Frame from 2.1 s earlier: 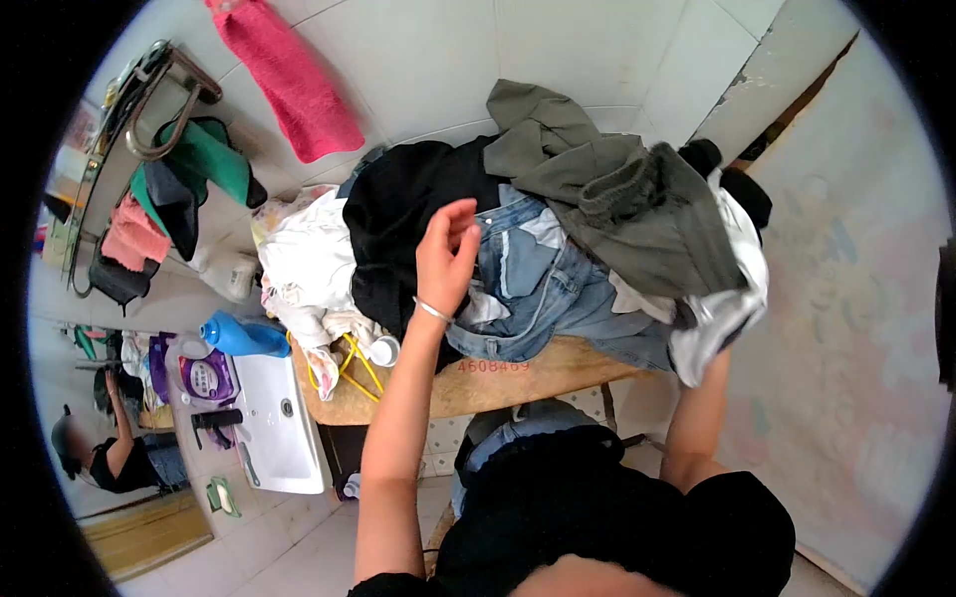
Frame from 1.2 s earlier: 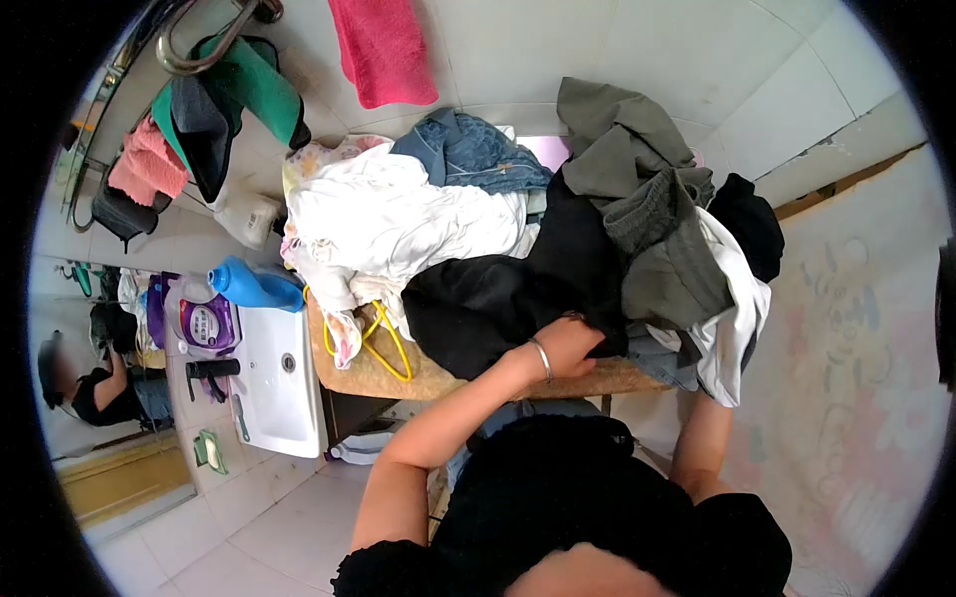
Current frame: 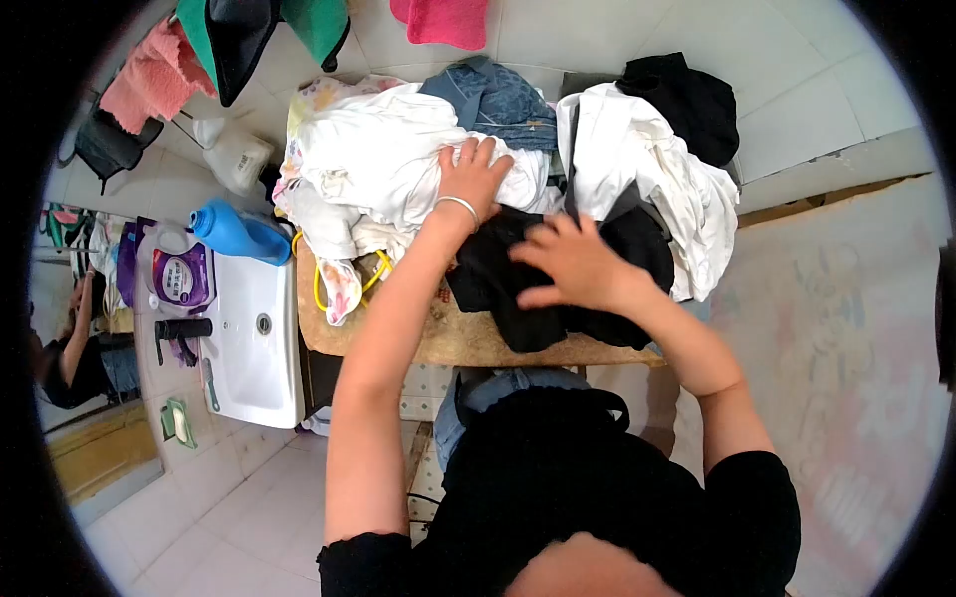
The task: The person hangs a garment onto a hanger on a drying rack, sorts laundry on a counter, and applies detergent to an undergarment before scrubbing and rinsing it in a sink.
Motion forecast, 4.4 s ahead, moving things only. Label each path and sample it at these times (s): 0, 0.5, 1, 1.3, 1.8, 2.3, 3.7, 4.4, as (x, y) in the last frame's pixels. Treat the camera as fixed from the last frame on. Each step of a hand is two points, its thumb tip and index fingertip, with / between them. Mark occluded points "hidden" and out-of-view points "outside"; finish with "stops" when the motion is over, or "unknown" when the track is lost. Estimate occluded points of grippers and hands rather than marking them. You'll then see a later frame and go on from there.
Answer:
small pale pink undergarment: hidden hidden (532, 211) (513, 211) (591, 191) (620, 288) (231, 405) (225, 350)
crumpled white shirt: (396, 152) (412, 158) (465, 99) (466, 96) (415, 151) stops
left hand: (499, 179)/(508, 153) (476, 192)/(495, 153) (455, 63)/(451, 41) (467, 42)/(465, 22) (489, 112)/(480, 86) (520, 355)/(532, 301) (229, 405)/(223, 398) (209, 352)/(208, 348)
right hand: (543, 290)/(535, 252) (584, 325)/(567, 309) (548, 316)/(549, 308) (541, 226)/(534, 210) (603, 147)/(567, 144) (618, 259)/(590, 253) (189, 376)/(173, 369) (152, 366)/(148, 364)

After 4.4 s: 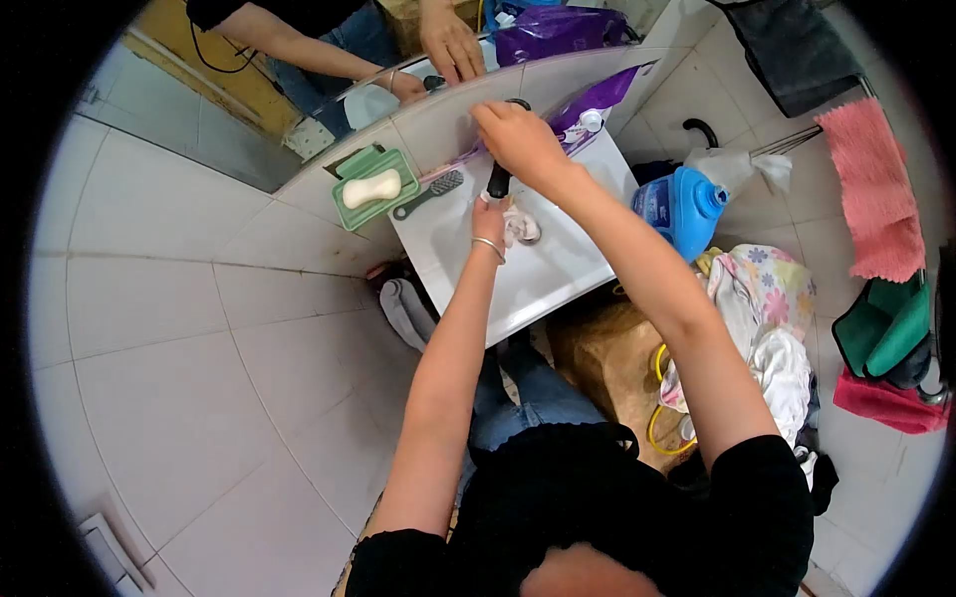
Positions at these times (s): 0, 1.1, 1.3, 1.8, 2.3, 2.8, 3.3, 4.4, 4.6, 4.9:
small pale pink undergarment: (518, 225) (495, 228) (494, 233) (510, 217) (517, 224) (524, 231) (525, 237) (527, 252) stops
blue detergent bottle: (680, 209) (680, 209) (680, 209) (680, 209) (680, 209) (680, 209) (622, 210) (601, 194) stops
left hand: (500, 198)/(500, 190) (479, 226)/(494, 219) (480, 226)/(495, 219) (483, 203)/(503, 196) (489, 213)/(497, 211) (508, 220)/(517, 213) (503, 226)/(516, 215) stops
right hand: (490, 133)/(490, 124) (490, 214)/(498, 212) (485, 222)/(491, 219) (525, 178)/(526, 166) (497, 193)/(490, 155) (689, 253)/(718, 246) (642, 251)/(656, 226) (569, 262)/(555, 250) (566, 259)/(552, 246) (563, 258)/(549, 244)

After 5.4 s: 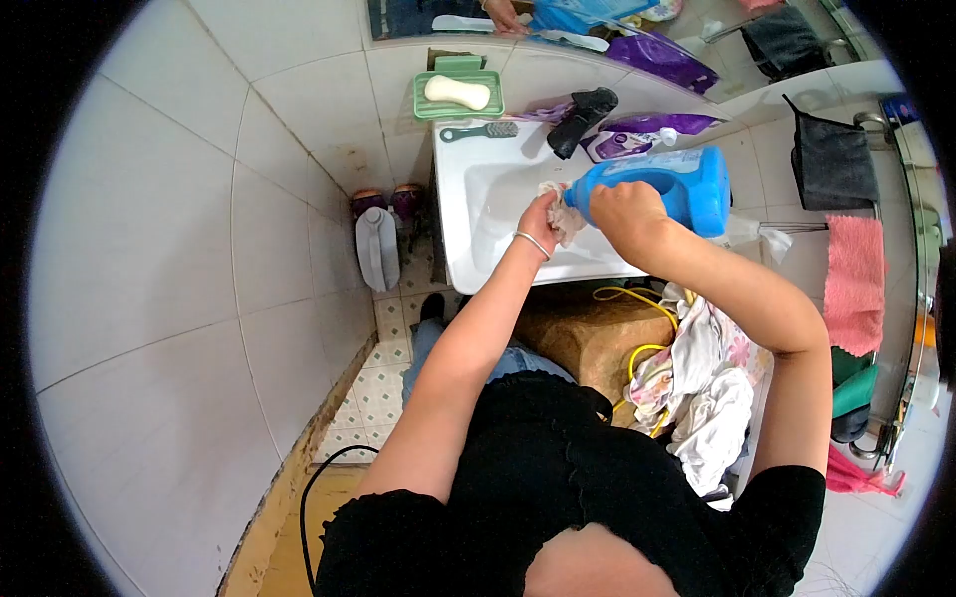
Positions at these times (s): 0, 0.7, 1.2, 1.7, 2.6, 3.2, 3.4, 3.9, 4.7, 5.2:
small pale pink undergarment: (563, 216) (565, 217) (565, 216) (564, 216) (559, 214) (547, 200) (551, 195) (584, 206) (580, 225) (577, 223)
blue detergent bottle: (660, 190) (660, 189) (660, 191) (658, 194) (640, 204) (620, 217) (621, 216) (672, 218) (686, 232) (685, 230)
left hand: (552, 191)/(565, 185) (553, 192)/(565, 187) (552, 191)/(565, 186) (551, 191)/(564, 185) (547, 188)/(558, 184) (533, 183)/(548, 176) (531, 182)/(544, 179) (561, 189)/(575, 182) (564, 206)/(577, 200) (563, 205)/(577, 198)
right hand: (620, 223)/(613, 212) (619, 221)/(613, 210) (621, 219)/(612, 208) (619, 217)/(613, 207) (626, 223)/(625, 202) (641, 238)/(648, 221) (641, 240)/(649, 222) (677, 249)/(688, 241) (682, 250)/(688, 253) (694, 259)/(704, 256)

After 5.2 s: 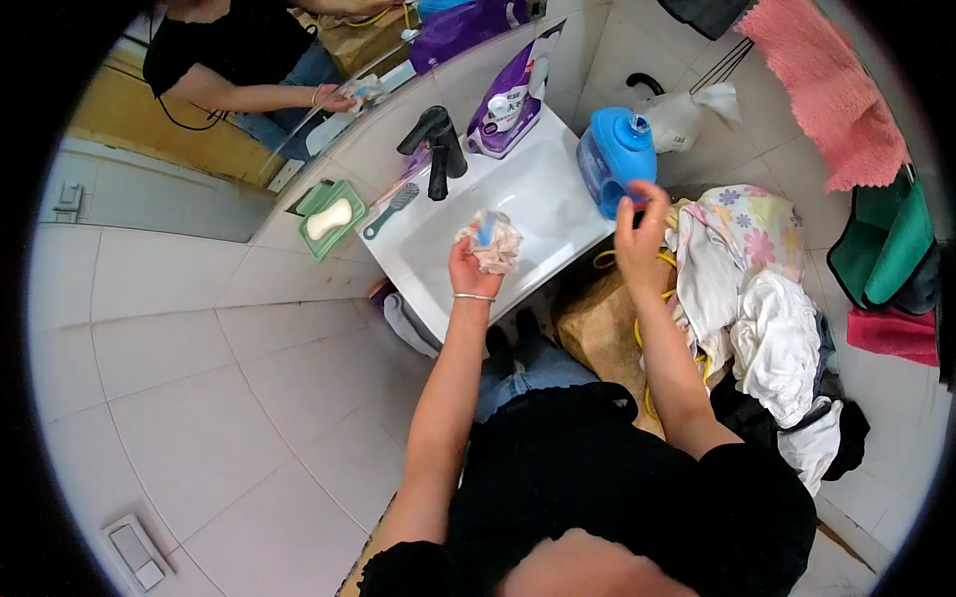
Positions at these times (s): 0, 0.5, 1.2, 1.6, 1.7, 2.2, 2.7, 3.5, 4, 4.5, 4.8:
small pale pink undergarment: (491, 242) (451, 236) (462, 248) (472, 251) (474, 252) hidden hidden (456, 259) (471, 249) (462, 259) (452, 250)
left hand: (467, 237)/(478, 220) (447, 234)/(463, 223) (436, 238)/(456, 231) (442, 238)/(456, 235) (444, 235)/(461, 236) (439, 238)/(454, 239) (436, 256)/(450, 251) (429, 243)/(443, 246) (444, 233)/(462, 235) (441, 247)/(463, 240) (440, 239)/(455, 234)
right hand: (616, 200)/(627, 187) (456, 237)/(462, 229) (441, 229)/(455, 231) (442, 216)/(458, 224) (446, 215)/(460, 222) (434, 228)/(449, 236) (420, 261)/(433, 261) (439, 227)/(449, 235) (483, 241)/(483, 235) (464, 259)/(459, 251) (447, 243)/(449, 230)

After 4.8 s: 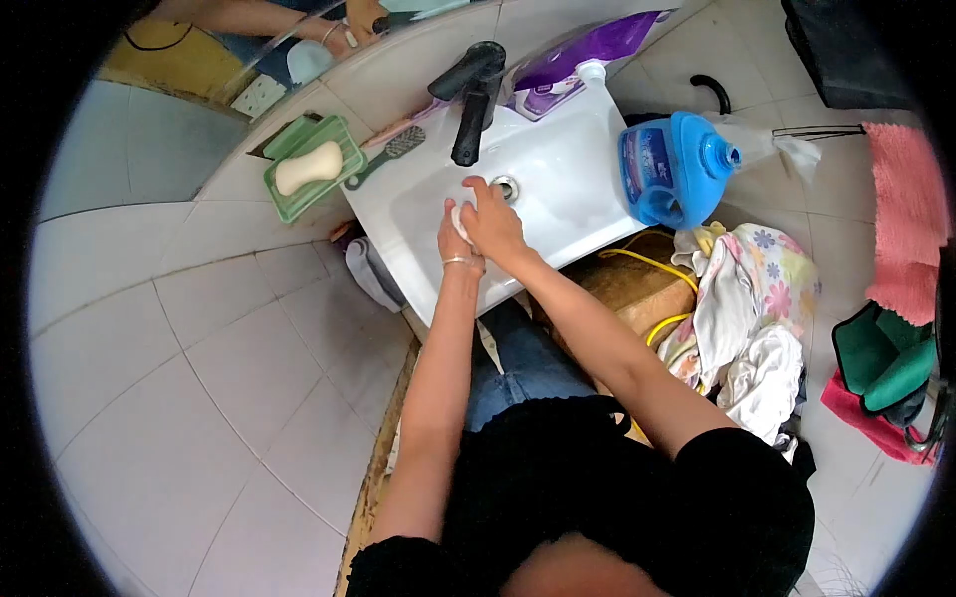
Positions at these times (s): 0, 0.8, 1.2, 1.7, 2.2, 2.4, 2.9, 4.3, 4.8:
small pale pink undergarment: (460, 222) hidden hidden hidden hidden hidden (482, 209) (469, 215) (477, 226)
left hand: (443, 204)/(464, 202) (430, 200)/(445, 214) (424, 201)/(440, 213) (431, 198)/(447, 210) (430, 195)/(444, 210) (430, 195)/(442, 209) (429, 196)/(467, 188) (448, 193)/(464, 190) (449, 202)/(461, 201)
right hand: (460, 218)/(464, 200) (443, 239)/(460, 234) (447, 235)/(454, 225) (448, 223)/(457, 219) (449, 218)/(465, 220) (453, 221)/(462, 220) (493, 177)/(487, 181) (459, 209)/(468, 206) (462, 199)/(470, 203)

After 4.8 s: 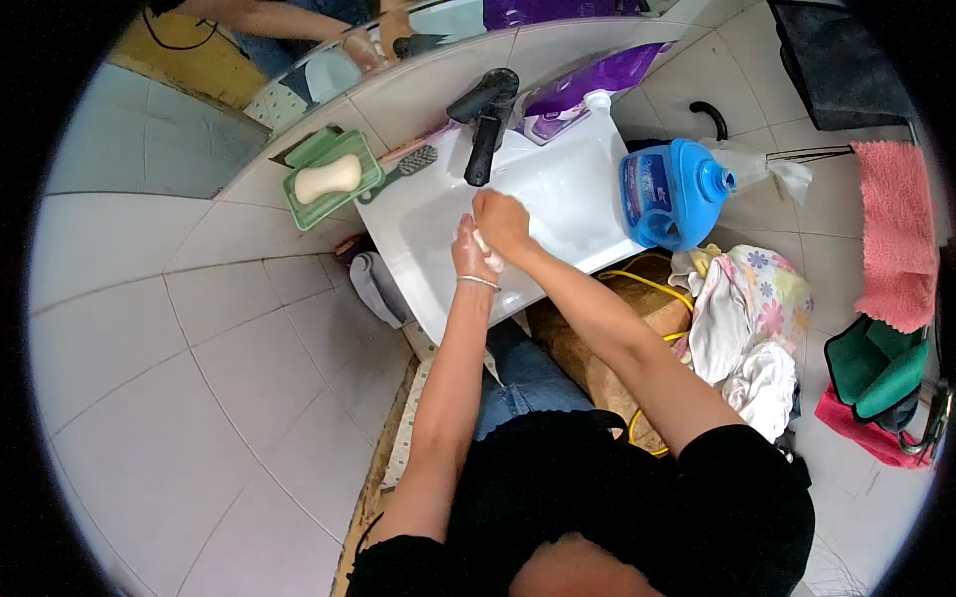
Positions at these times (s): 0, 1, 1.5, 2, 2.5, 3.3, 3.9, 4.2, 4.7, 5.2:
right hand: (471, 217)/(478, 222) (473, 216)/(483, 220) (477, 219)/(485, 220) (474, 206)/(485, 211) (464, 235)/(474, 236) (466, 201)/(476, 208) (472, 198)/(479, 200) (465, 197)/(474, 208) (475, 217)/(480, 218) (460, 230)/(466, 227)

